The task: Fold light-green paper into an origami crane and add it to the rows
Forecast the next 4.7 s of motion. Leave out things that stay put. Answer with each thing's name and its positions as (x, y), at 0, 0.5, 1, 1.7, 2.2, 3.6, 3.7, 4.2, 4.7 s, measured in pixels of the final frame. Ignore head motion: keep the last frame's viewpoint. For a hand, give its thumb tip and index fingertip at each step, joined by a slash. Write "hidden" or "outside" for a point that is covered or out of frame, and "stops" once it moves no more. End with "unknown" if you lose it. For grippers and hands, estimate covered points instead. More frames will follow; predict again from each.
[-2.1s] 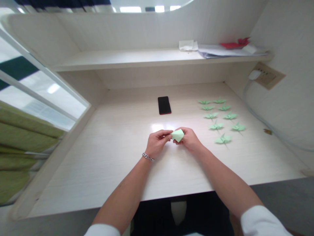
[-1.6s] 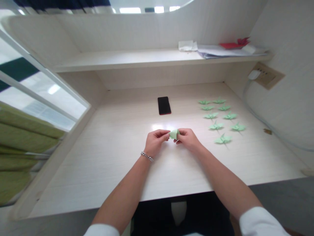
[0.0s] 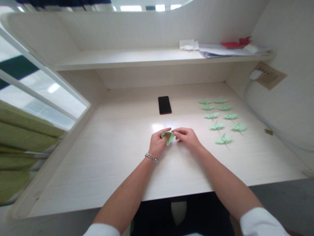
left hand: (171, 134)/(171, 129) (174, 136)/(174, 132) (173, 136)/(174, 131) (174, 138)/(175, 132) (175, 138)/(175, 130) (177, 143)/(174, 129) (177, 144)/(174, 129) (177, 144)/(175, 130) (176, 137)/(175, 132)
right hand: (174, 133)/(172, 132) (173, 138)/(171, 133) (172, 135)/(170, 133) (173, 140)/(171, 134) (174, 132)/(173, 134) (175, 136)/(174, 132) stops

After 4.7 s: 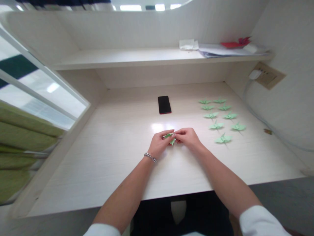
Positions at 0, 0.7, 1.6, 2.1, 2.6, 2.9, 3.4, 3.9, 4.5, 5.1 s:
left hand: (175, 137)/(175, 131) (172, 133)/(173, 134) (169, 133)/(171, 131) (173, 135)/(174, 132) (173, 136)/(174, 133) (172, 135)/(172, 131) (173, 134)/(172, 133) (174, 135)/(173, 131) (175, 139)/(173, 131) (176, 141)/(174, 131)

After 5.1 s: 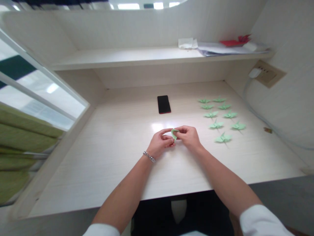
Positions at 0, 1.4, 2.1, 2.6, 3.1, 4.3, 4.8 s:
light-green folded paper: (174, 134) (175, 132) (176, 131) (173, 138) (172, 143) (173, 136) (173, 137)
left hand: (175, 141)/(173, 131) (175, 138)/(173, 129) (172, 137)/(171, 129) (173, 137)/(171, 135) (173, 139)/(171, 138) (171, 137)/(170, 134) (171, 138)/(169, 136)
right hand: (173, 133)/(174, 131) (175, 130)/(175, 128) (175, 130)/(175, 130) (171, 139)/(171, 139) (170, 143)/(173, 145) (172, 135)/(171, 135) (172, 137)/(170, 136)

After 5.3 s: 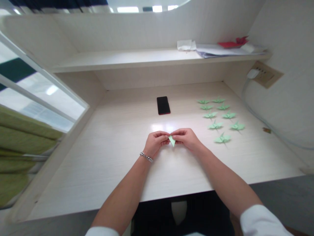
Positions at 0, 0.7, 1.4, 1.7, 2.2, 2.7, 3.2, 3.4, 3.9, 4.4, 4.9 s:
light-green folded paper: (172, 140) (173, 135) (177, 136) (173, 134) (173, 134) (169, 133) (169, 130) (169, 130) (169, 131) (170, 132) (169, 136)
left hand: (170, 137)/(170, 136) (176, 141)/(170, 134) (179, 140)/(176, 144) (176, 138)/(173, 142) (173, 135)/(172, 137) (170, 135)/(168, 129) (171, 136)/(169, 132) stops
right hand: (173, 138)/(171, 135) (174, 133)/(174, 128) (173, 133)/(175, 134) (173, 133)/(174, 134) (173, 133)/(175, 133) (173, 134)/(173, 134) (172, 138)/(171, 133) (172, 137)/(171, 133) (172, 136)/(170, 133) (172, 135)/(172, 133) (171, 136)/(171, 135)

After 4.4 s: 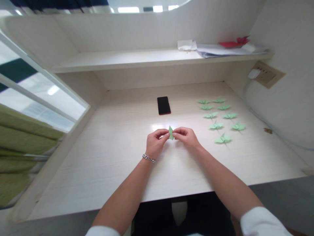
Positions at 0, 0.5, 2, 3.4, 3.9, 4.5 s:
light-green folded paper: (171, 132) (170, 136) (172, 139) (175, 143) (171, 140) (171, 135)
left hand: (170, 135)/(169, 132) (170, 134)/(168, 132) (173, 137)/(166, 133) (176, 140)/(170, 134) (171, 135)/(170, 133) (174, 135)/(172, 137)

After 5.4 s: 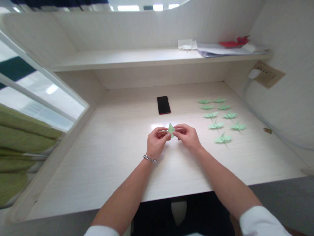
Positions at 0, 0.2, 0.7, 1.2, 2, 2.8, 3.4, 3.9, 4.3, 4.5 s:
light-green folded paper: (171, 130) (172, 130) (172, 131) (172, 132) (173, 133) (172, 134) (176, 136) (174, 135) (172, 137) (170, 135)

